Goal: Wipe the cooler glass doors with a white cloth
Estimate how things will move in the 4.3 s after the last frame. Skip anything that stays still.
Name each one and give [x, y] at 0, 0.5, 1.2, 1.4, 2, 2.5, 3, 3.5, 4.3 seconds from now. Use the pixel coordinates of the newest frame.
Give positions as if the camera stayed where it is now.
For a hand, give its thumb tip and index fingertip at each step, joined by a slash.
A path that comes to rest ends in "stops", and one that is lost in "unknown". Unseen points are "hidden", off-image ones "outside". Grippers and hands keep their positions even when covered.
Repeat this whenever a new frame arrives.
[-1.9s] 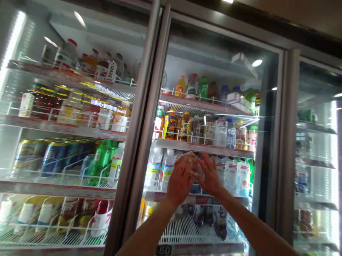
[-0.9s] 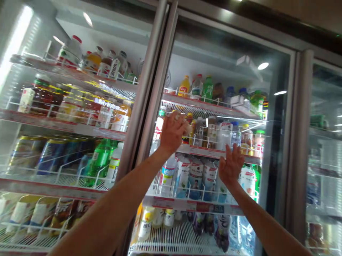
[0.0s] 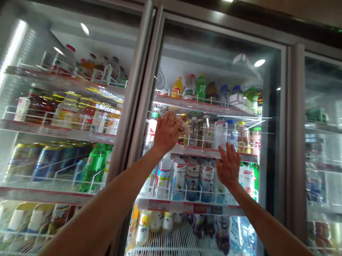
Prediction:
white cloth: [181, 128] [192, 130] [181, 170] [168, 147] [178, 198] [177, 200] [185, 158] [185, 137] [203, 149]
left hand: [181, 132]/[184, 124] [194, 135]/[196, 127] [176, 171]/[184, 166] [167, 156]/[172, 147] [173, 197]/[180, 190] [172, 201]/[180, 195] [181, 163]/[187, 156] [184, 142]/[187, 135] [203, 150]/[207, 144]

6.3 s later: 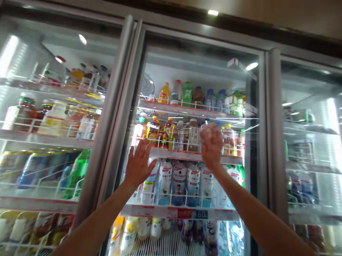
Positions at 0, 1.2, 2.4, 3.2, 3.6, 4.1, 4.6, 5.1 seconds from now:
white cloth: hidden [193, 170] [231, 182] [219, 206] [197, 205] [188, 189] [210, 180] [222, 175]
left hand: [155, 158]/[151, 142] [155, 178]/[154, 163] [153, 182]/[154, 167] stops

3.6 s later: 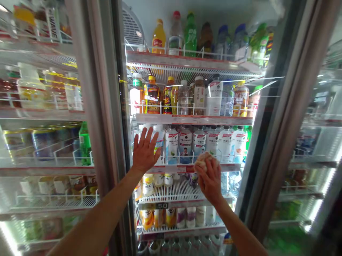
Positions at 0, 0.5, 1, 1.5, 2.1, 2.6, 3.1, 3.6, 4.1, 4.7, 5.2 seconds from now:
white cloth: [204, 162] [195, 150] [218, 141] [231, 136] [237, 130] [217, 123] [210, 148] [205, 161] [204, 172] [237, 179] [246, 175]
left hand: [160, 147]/[160, 133] [160, 147]/[159, 133] [160, 147]/[159, 133] [160, 147]/[159, 132] [159, 147]/[159, 133] [159, 147]/[159, 133] [159, 147]/[159, 133] [148, 180]/[152, 167] [141, 201]/[146, 185] [156, 203]/[160, 188] [157, 201]/[162, 188]
right hand: [201, 174]/[197, 166] [196, 163]/[190, 154] [209, 154]/[209, 143] [222, 145]/[227, 133] [225, 138]/[236, 125] [204, 135]/[211, 121] [201, 160]/[205, 149] [197, 172]/[196, 161] [195, 181]/[193, 171] [224, 184]/[227, 173] [231, 181]/[236, 170]

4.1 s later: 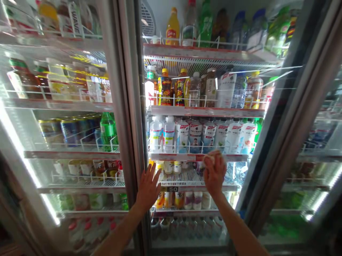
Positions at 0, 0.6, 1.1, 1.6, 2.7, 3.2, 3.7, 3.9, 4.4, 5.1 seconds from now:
white cloth: [213, 159] [244, 165] [253, 162] [236, 169] [219, 168] [195, 155] [242, 167] [231, 182] [237, 180] [247, 161]
left hand: [157, 181]/[161, 168] [170, 184]/[174, 171] [171, 182]/[175, 171] [172, 184]/[175, 171] [163, 188]/[163, 175] [156, 194]/[157, 179] [168, 192]/[171, 179] [175, 192]/[178, 178] [176, 187]/[179, 174] [172, 183]/[174, 170]
right hand: [205, 166]/[203, 157] [231, 170]/[235, 160] [238, 168]/[244, 158] [225, 174]/[229, 164] [210, 177]/[211, 165] [186, 172]/[182, 163] [230, 173]/[237, 164] [227, 183]/[231, 173] [230, 184]/[232, 174] [236, 168]/[242, 158]

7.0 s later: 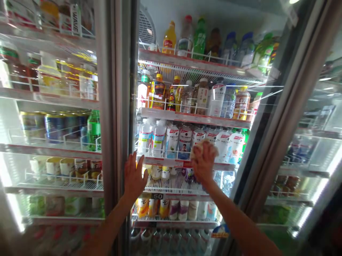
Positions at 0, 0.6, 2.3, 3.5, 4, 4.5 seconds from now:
white cloth: [204, 150] [170, 156] [190, 122] [263, 91] [257, 83] [237, 60]
left hand: [145, 168]/[144, 154] [142, 172]/[143, 158] [164, 135]/[164, 121] [160, 129]/[162, 115] [163, 103]/[160, 88] [162, 96]/[160, 82]
right hand: [195, 159]/[195, 148] [166, 167]/[160, 160] [180, 135]/[178, 126] [244, 97]/[249, 85] [240, 88]/[246, 77] [224, 69]/[230, 52]

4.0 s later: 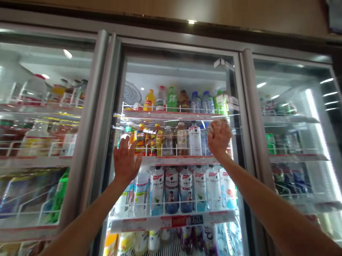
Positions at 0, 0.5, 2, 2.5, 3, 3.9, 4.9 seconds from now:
white cloth: [219, 128] [198, 114] [135, 114] [143, 111] [147, 115] [149, 138] [170, 162]
left hand: [140, 155]/[137, 142] [139, 148]/[137, 137] [147, 118]/[143, 108] [154, 115]/[151, 106] [158, 122]/[157, 111] [154, 146]/[153, 135] [169, 174]/[175, 163]
right hand: [208, 133]/[210, 124] [190, 120]/[192, 109] [200, 140]/[201, 130] [201, 141]/[203, 131] [203, 141]/[204, 131] [200, 143]/[200, 133] [202, 144]/[201, 135]

